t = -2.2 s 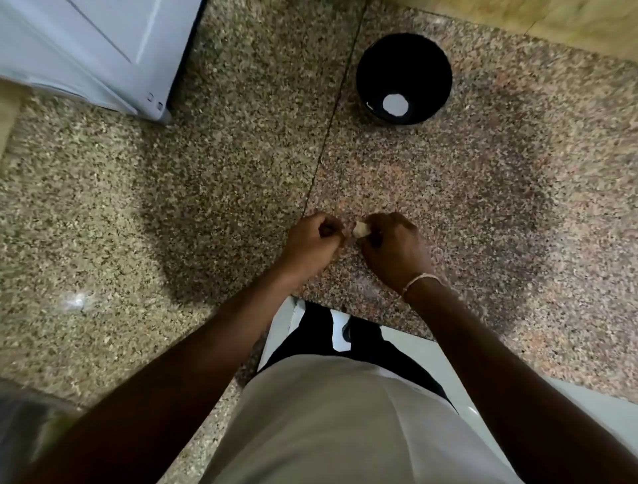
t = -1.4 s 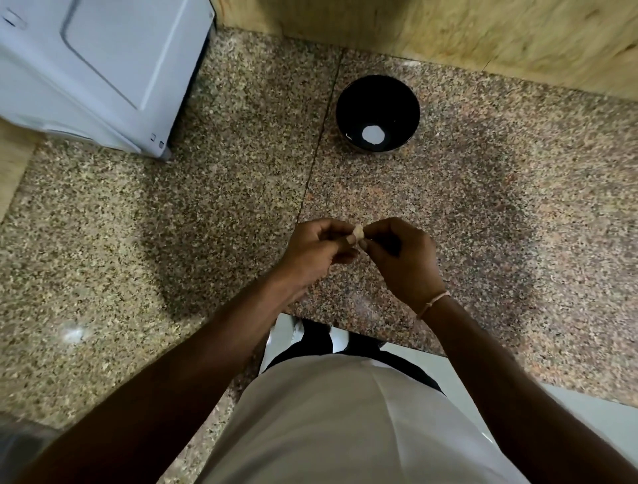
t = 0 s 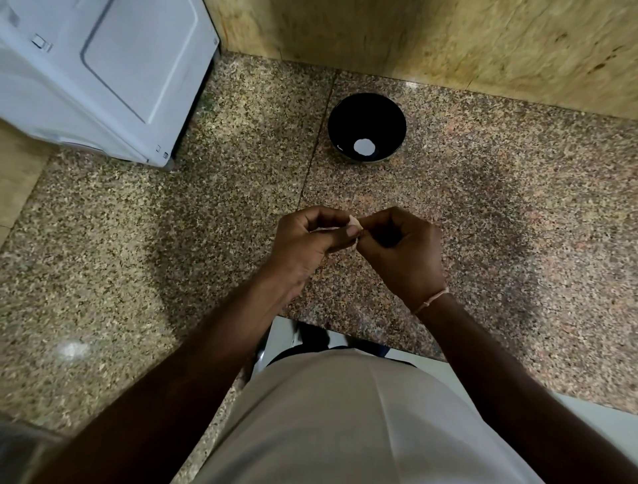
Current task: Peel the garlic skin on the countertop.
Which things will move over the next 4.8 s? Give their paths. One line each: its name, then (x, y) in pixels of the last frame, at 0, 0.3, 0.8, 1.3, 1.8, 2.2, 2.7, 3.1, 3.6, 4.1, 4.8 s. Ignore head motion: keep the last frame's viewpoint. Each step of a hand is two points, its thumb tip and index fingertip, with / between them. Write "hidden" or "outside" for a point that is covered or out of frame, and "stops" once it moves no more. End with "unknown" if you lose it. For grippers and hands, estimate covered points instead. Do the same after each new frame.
small garlic bulb: (354, 224) (348, 233) (335, 243) (325, 255) stops
single garlic clove: hidden hidden (359, 239) (356, 253) hidden hidden hidden hidden (368, 261) stops
left hand: (354, 235)/(349, 223) (349, 237)/(344, 231) (334, 240)/(330, 236) (318, 249)/(315, 247) (345, 260)/(342, 261) (357, 271)/(357, 282) (359, 268)/(358, 279) (359, 266)/(358, 278) (364, 263)/(359, 276) (361, 262)/(361, 272) (362, 262)/(364, 269)
right hand: (361, 232)/(365, 225) (355, 235)/(356, 227) (365, 242)/(366, 232) (361, 254)/(361, 249) (370, 258)/(370, 253) (378, 260)/(377, 258) stops

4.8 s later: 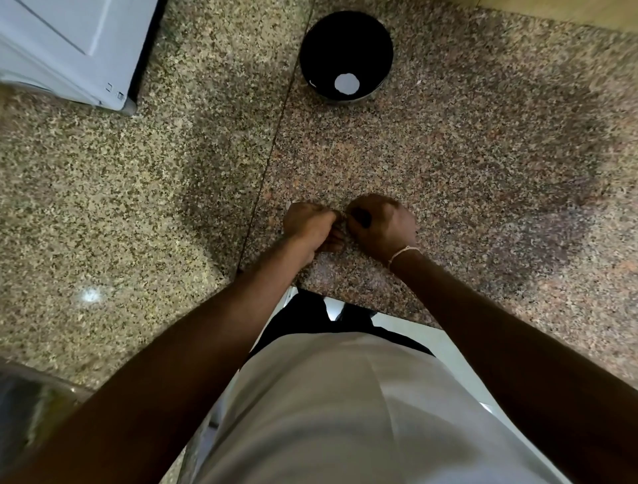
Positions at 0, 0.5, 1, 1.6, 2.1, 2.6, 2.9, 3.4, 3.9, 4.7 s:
single garlic clove: (345, 215) (345, 215) (344, 213) (342, 203) (346, 197) (359, 195) (356, 198) (352, 199) (343, 205) (343, 203)
left hand: (338, 219)/(340, 226) (339, 218)/(339, 224) (335, 208)/(339, 214) (335, 205)/(338, 208) (337, 199)/(339, 201) (335, 202)/(336, 206) (334, 202)/(336, 204) (344, 204)/(344, 205) (336, 209)/(337, 213) (337, 207)/(340, 204)
right hand: (350, 213)/(350, 211) (354, 209)/(357, 207) (349, 209)/(349, 208) (345, 205)/(342, 195) (356, 193)/(352, 189) (364, 192)/(361, 193) (361, 196)/(358, 193) (357, 201)/(355, 196) (348, 203)/(347, 199) (349, 201)/(339, 197)

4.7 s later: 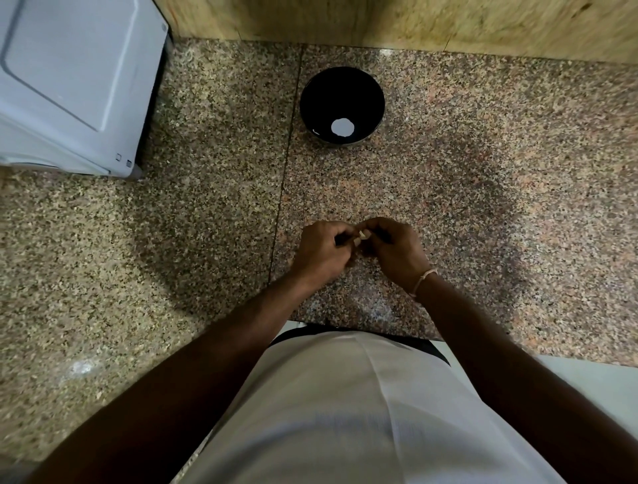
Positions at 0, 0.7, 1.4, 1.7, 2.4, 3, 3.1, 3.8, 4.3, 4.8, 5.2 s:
single garlic clove: (360, 237) (361, 233) (373, 238) (369, 237) (338, 215) (332, 209) stops
papery garlic skin pieces: hidden hidden hidden hidden (370, 256) (370, 256) (370, 256) (370, 256) (370, 256) (370, 256) (362, 239)
left hand: (355, 241)/(358, 238) (351, 239)/(355, 238) (355, 240)/(358, 238) (363, 242)/(364, 235) (329, 227)/(331, 226) (343, 241)/(345, 241) (345, 247)/(349, 244) (347, 239)/(350, 229) (351, 224)/(350, 216) (345, 246)/(348, 234) (353, 250)/(355, 235)
right hand: (366, 234)/(357, 232) (373, 234)/(365, 230) (378, 243)/(379, 238) (377, 244)/(378, 238) (345, 214)/(350, 200) (384, 217)/(372, 214) (383, 227)/(367, 224) (385, 230)/(368, 223) (380, 175)/(368, 168) (391, 246)/(371, 235) (370, 240)/(366, 236)

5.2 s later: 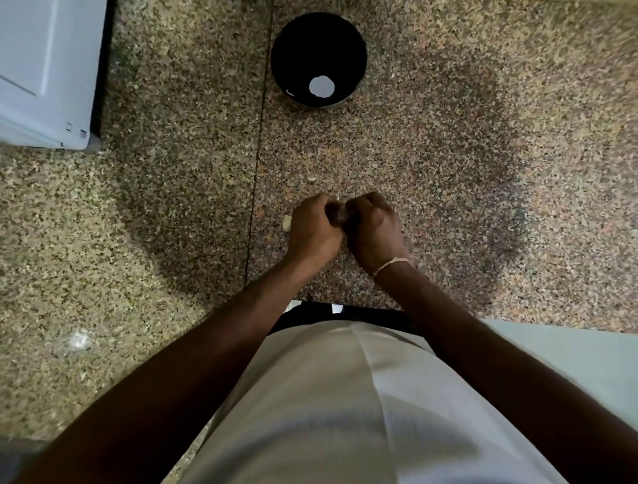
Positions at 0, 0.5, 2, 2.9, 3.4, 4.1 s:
papery garlic skin pieces: (343, 212) (329, 205) (379, 210) (394, 222) (366, 224) (317, 411)
left hand: (335, 223)/(337, 208) (318, 227)/(324, 209) (333, 230)/(336, 221) (355, 218)/(361, 221) (334, 236)/(334, 239) (316, 441)/(318, 446)
right hand: (352, 213)/(348, 209) (358, 213)/(338, 201) (379, 215)/(379, 212) (391, 227)/(392, 224) (365, 229)/(367, 225) (319, 405)/(310, 401)

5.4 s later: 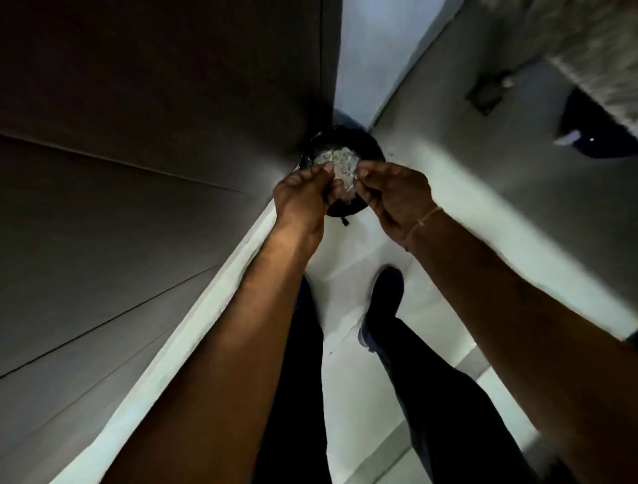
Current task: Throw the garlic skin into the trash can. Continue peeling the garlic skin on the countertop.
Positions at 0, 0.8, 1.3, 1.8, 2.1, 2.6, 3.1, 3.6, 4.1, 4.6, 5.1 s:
left hand: (329, 174)/(332, 175) (325, 180)/(322, 173) (338, 189)/(341, 159) (330, 174)/(331, 158) (334, 173)/(337, 163) (333, 181)/(340, 174) unknown
right hand: (364, 176)/(357, 167) (348, 182)/(347, 173) (347, 176)/(340, 154) (353, 162)/(344, 142) (343, 177)/(343, 156) (376, 173)/(367, 166) unknown

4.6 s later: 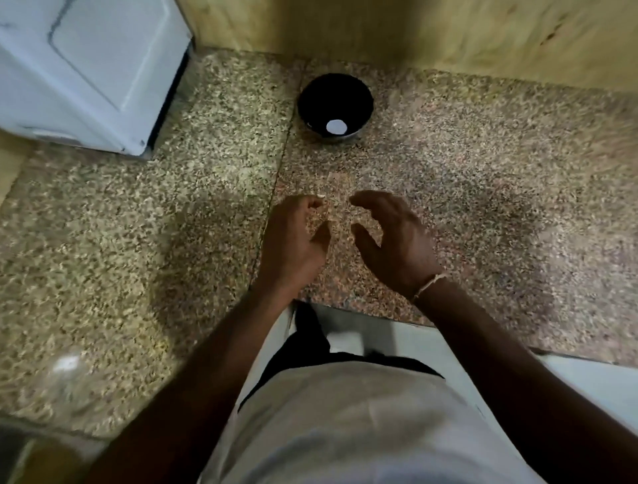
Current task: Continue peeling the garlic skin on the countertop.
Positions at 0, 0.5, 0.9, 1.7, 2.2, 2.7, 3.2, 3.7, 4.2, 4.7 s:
small garlic bulb: (298, 229) (298, 229) (298, 229) (298, 229) (298, 229) (310, 218) (370, 98) outside outside outside
single garlic clove: (336, 217) (318, 191) (317, 191) (323, 124) hidden hidden hidden hidden hidden hidden
left hand: (326, 222)/(316, 201) (317, 196)/(319, 190) (316, 190)/(319, 191) (310, 141)/(313, 137) (283, 223)/(286, 218) (300, 224)/(302, 214) (361, 100)/(362, 86) outside outside outside
right hand: (358, 223)/(354, 198) (343, 196)/(343, 175) (345, 188)/(346, 168) (346, 140)/(350, 121) (311, 222)/(308, 207) (311, 218)/(312, 214) (376, 107)/(381, 95) outside outside outside

